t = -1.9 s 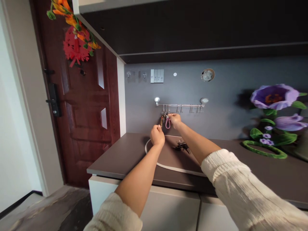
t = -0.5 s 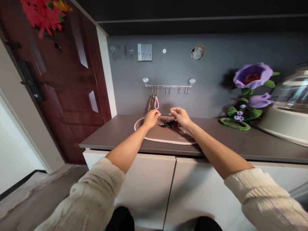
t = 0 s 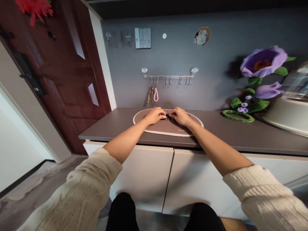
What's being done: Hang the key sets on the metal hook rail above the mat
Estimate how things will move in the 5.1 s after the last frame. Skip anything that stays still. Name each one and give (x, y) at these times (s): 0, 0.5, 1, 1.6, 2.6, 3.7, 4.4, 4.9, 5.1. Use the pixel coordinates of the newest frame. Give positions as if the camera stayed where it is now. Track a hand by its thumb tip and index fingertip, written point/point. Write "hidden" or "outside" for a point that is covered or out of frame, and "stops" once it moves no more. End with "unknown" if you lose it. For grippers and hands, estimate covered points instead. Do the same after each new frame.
black-headed key set: hidden (167, 117) (164, 114) (165, 114) (163, 93) (157, 87) stops
left hand: (166, 117)/(167, 117) (165, 116)/(167, 117) (164, 110)/(164, 110) (165, 109)/(165, 109) (153, 104)/(155, 105) (152, 103)/(154, 106) (153, 104)/(155, 105) (159, 107)/(159, 108) (161, 110)/(162, 111)
right hand: (170, 115)/(168, 116) (170, 115)/(168, 116) (168, 114)/(166, 115) (167, 110)/(167, 111) (165, 90)/(165, 93) (158, 82)/(157, 85) (162, 86)/(160, 88) (168, 94)/(167, 96) (170, 104)/(169, 105)

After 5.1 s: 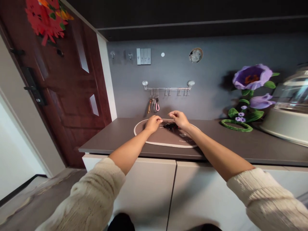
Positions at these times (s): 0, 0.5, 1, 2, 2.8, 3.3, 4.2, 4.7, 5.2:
small black-headed key: hidden hidden (167, 126) (164, 120) (165, 119) (167, 114) (159, 97) stops
left hand: (161, 121)/(162, 121) (165, 128)/(166, 126) (163, 126)/(164, 127) (163, 120)/(164, 121) (165, 120)/(166, 121) (159, 116)/(159, 121) stops
right hand: (169, 114)/(169, 115) (170, 121)/(168, 122) (170, 122)/(168, 122) (165, 123)/(166, 122) (169, 117)/(168, 118) (169, 110)/(168, 112) (162, 94)/(159, 96) (161, 96)/(160, 98) (165, 98)/(164, 99)

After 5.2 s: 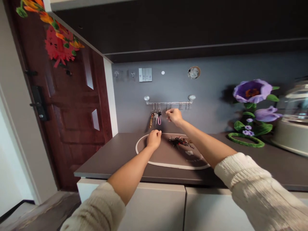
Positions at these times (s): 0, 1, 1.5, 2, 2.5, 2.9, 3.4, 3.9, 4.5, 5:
silver keys on ring: hidden hidden hidden (170, 138) (169, 138) (165, 135) (168, 131) (173, 129) (173, 131) (176, 133)
left hand: (160, 131)/(161, 136) (169, 141)/(171, 140) (169, 139)/(170, 139) (167, 135)/(168, 137) (164, 133)/(166, 135) (159, 131)/(161, 133) (161, 128)/(163, 131) (167, 129)/(167, 131) (166, 131)/(166, 133) (170, 131)/(171, 132)
right hand: (167, 112)/(165, 114) (180, 138)/(177, 138) (180, 139)/(177, 138) (179, 138)/(176, 138) (180, 138)/(176, 137) (179, 138)/(176, 137) (175, 137)/(175, 137) (175, 133)/(177, 130) (180, 130)/(178, 131) (179, 129)/(176, 129)

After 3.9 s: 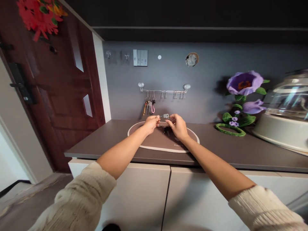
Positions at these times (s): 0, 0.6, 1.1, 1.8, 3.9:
silver keys on ring: (165, 116) (165, 118) (168, 120) (166, 122) (162, 102)
right hand: (167, 120)/(169, 118) (171, 118)/(170, 118) (171, 117)/(169, 117) (168, 118)/(167, 120) (166, 102)/(165, 104)

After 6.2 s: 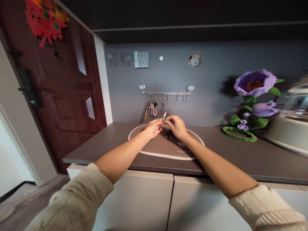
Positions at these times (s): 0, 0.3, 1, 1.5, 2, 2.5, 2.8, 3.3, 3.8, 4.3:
small silver key bunch: (164, 118) (165, 120) (170, 111) (170, 103) (168, 105) stops
left hand: (163, 119)/(163, 119) (163, 120)/(164, 120) (163, 122)/(163, 125) (162, 125)/(163, 127) (161, 125)/(163, 127) (162, 125)/(163, 127) (163, 125)/(164, 127) (164, 125)/(165, 126) (167, 124)/(169, 125) (169, 126)/(170, 128)
right hand: (166, 121)/(166, 122) (168, 119)/(167, 120) (172, 110)/(172, 111) (173, 99)/(172, 100) (171, 101)/(169, 101) (171, 102)/(169, 103) (171, 102)/(169, 103) (172, 104)/(171, 103) (179, 116)/(178, 117) (181, 130)/(180, 131)

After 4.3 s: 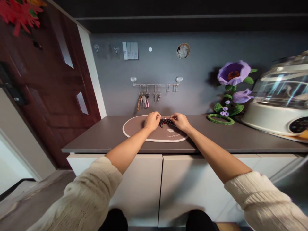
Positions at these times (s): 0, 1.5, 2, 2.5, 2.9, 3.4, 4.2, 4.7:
key set with red fob: (168, 122) (165, 120) (165, 116) (165, 116) (161, 115) (161, 118) (164, 113) (169, 99)
left hand: (160, 116)/(161, 117) (158, 112)/(160, 114) (163, 114)/(165, 114) (162, 112)/(163, 113) (159, 108)/(161, 109) (163, 109)/(163, 110) (160, 108)/(161, 110) (156, 111)/(157, 114)
right hand: (171, 118)/(170, 119) (168, 112)/(169, 113) (169, 108)/(169, 110) (169, 107)/(170, 109) (166, 111)/(167, 113) (163, 113)/(163, 113) (163, 107)/(164, 110) (169, 94)/(168, 94)

